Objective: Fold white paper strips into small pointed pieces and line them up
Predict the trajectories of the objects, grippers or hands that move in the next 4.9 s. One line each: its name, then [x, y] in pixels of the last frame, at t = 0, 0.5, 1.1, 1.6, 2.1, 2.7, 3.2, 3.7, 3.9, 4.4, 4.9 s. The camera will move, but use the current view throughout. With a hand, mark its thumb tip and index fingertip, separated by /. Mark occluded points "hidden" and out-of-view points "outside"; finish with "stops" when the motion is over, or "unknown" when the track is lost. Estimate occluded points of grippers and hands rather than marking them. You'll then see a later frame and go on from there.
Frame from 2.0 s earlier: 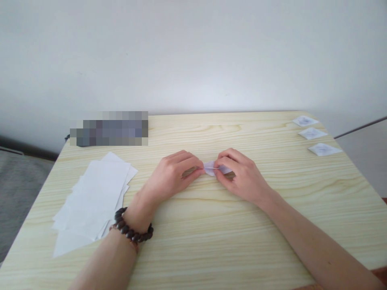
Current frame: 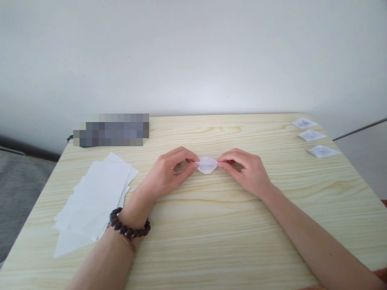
folded pointed white paper piece: [207, 165] [206, 164] [205, 164] [205, 166] [207, 161] [214, 171] [231, 159] [331, 168] [334, 169] stops
left hand: [197, 166]/[199, 164] [196, 167]/[197, 172] [197, 167]/[196, 163] [196, 165]/[197, 167] [197, 167]/[195, 158] [200, 165]/[198, 167] [206, 168]/[207, 163] [211, 171]/[214, 162] [211, 171]/[214, 162] [211, 171]/[212, 156] [128, 190]/[108, 173]
right hand: [219, 164]/[218, 165] [220, 164]/[216, 165] [218, 167]/[217, 162] [218, 165]/[215, 167] [221, 164]/[220, 155] [223, 162]/[219, 161] [239, 155]/[236, 155] [337, 165]/[333, 166] [346, 164]/[341, 164] [261, 166]/[255, 161] [205, 169]/[199, 165]

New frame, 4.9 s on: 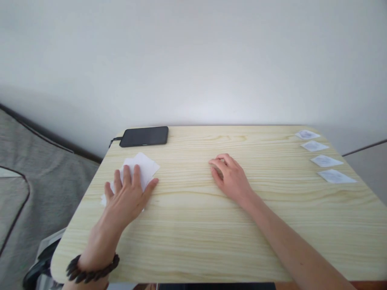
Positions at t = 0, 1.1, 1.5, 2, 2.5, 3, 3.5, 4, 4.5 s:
white paper sheet: [130, 179] [166, 170] [209, 157] [212, 161] [214, 161] [209, 168] [212, 165] [212, 168] [212, 169]
left hand: [152, 181]/[139, 167] [166, 176]/[173, 171] [212, 168]/[215, 165] [204, 160]/[205, 155] [209, 159]/[208, 162] [207, 160]/[207, 156] [208, 160]/[209, 161] [209, 164]/[210, 163] [209, 164]/[210, 163]
right hand: [214, 169]/[209, 165] [214, 168]/[209, 164] [225, 156]/[226, 147] [220, 160]/[222, 153] [225, 160]/[223, 163] [229, 164]/[212, 162] [221, 161]/[225, 169] [219, 164]/[219, 162] [219, 164]/[220, 163]

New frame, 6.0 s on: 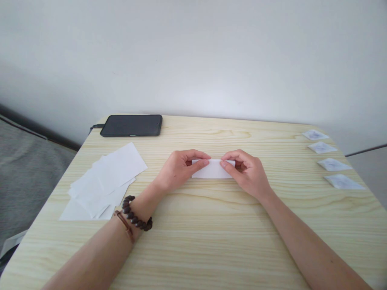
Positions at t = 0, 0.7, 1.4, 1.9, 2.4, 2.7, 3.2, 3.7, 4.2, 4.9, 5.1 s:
white paper sheet: [213, 169] [216, 175] [212, 173] [208, 167] [214, 174] [214, 176] [215, 177] [233, 171] [211, 177] [211, 177] [203, 168]
left hand: [209, 162]/[210, 161] [211, 168]/[214, 171] [207, 165]/[209, 167] [203, 159]/[203, 160] [208, 166]/[209, 168] [212, 168]/[211, 171] [207, 168]/[209, 172] [197, 161]/[198, 166] [208, 166]/[202, 179] [209, 167]/[201, 180] [202, 160]/[198, 171]
right hand: [222, 164]/[222, 163] [218, 170]/[219, 172] [223, 166]/[220, 162] [229, 166]/[230, 171] [224, 163]/[235, 166] [218, 171]/[217, 177] [227, 171]/[229, 178] [243, 164]/[248, 176] [229, 173]/[233, 181] [227, 171]/[229, 181] [242, 159]/[242, 172]

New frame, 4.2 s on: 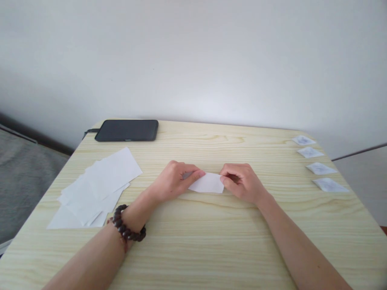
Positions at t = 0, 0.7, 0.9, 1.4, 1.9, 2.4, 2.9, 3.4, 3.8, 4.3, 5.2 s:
white paper sheet: [206, 182] [206, 182] [198, 173] [204, 173] stops
left hand: [203, 171]/[197, 184] [204, 172]/[196, 185] [197, 165]/[194, 176] [202, 173]/[208, 166] [200, 169]/[204, 165] [199, 169]/[203, 164] [201, 173]/[207, 167] [198, 171]/[204, 165] [198, 171]/[205, 165] [201, 171]/[205, 163] [205, 170]/[202, 165]
right hand: [224, 178]/[227, 185] [221, 176]/[224, 186] [235, 164]/[236, 176] [213, 169]/[218, 171] [215, 175]/[204, 168] [216, 175]/[206, 171] [216, 166]/[213, 166] [214, 176]/[204, 168] [216, 175]/[204, 170] [215, 176]/[203, 171] [226, 177]/[218, 182]

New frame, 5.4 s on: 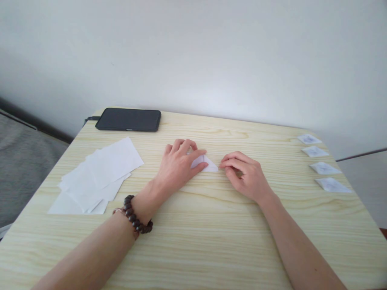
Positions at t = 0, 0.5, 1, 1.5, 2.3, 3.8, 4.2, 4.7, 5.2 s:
white paper sheet: [204, 164] [200, 176] [204, 176] [209, 160] stops
left hand: [205, 162]/[205, 154] [208, 164]/[205, 166] [202, 164]/[207, 164] [202, 167]/[207, 157] [204, 164]/[205, 164] [205, 168]/[215, 164] [206, 171]/[214, 167] stops
right hand: [228, 167]/[219, 170] [215, 168]/[213, 173] [220, 162]/[221, 166] [219, 165]/[219, 161] [220, 163]/[217, 165] [219, 160]/[222, 164] [220, 160]/[223, 164] [219, 161]/[224, 162] [225, 164]/[225, 160]

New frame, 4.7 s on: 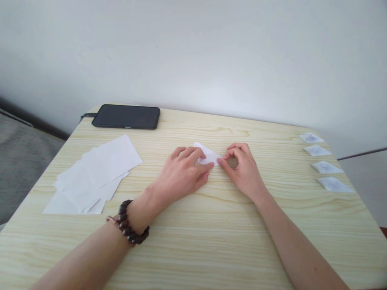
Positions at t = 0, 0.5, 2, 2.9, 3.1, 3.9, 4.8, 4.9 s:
white paper sheet: [208, 155] [209, 156] [211, 157] [211, 157] [211, 157] [209, 164] stops
left hand: [207, 170]/[214, 167] [207, 170]/[213, 167] [209, 172]/[213, 172] [209, 172]/[213, 171] [208, 173]/[214, 171] [204, 165]/[205, 155] [203, 162]/[207, 154] [202, 163]/[208, 154]
right hand: [220, 160]/[225, 161] [226, 163]/[226, 159] [222, 163]/[225, 157] [221, 163]/[224, 156] [226, 161]/[226, 155] [213, 170]/[212, 157] stops

